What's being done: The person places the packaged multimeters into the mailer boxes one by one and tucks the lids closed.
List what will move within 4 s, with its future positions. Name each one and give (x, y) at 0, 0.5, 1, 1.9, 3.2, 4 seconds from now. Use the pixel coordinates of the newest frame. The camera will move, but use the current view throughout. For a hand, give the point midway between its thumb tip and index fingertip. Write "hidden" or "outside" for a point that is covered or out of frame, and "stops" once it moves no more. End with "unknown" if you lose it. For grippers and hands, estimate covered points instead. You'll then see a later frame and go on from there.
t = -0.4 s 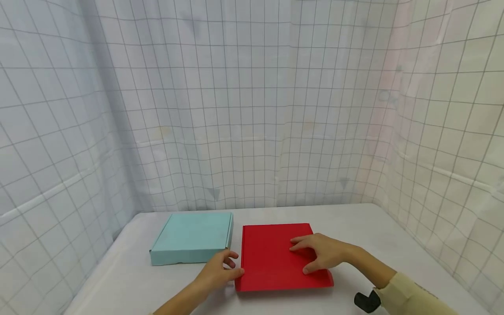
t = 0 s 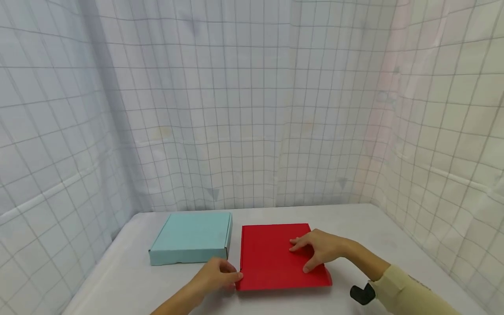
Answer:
left hand: (231, 274) (233, 277) (233, 278) (231, 276) (249, 267) (250, 267)
right hand: (287, 259) (287, 260) (287, 259) (288, 258) (319, 265) (314, 277)

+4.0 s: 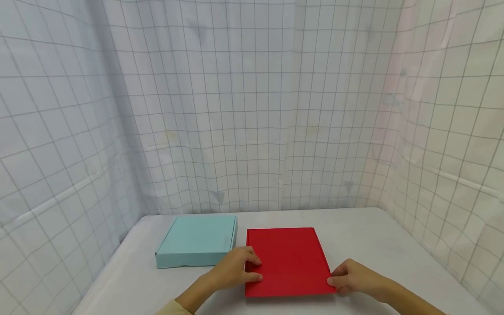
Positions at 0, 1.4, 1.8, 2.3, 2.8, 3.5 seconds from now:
left hand: (255, 271) (247, 267) (242, 276) stops

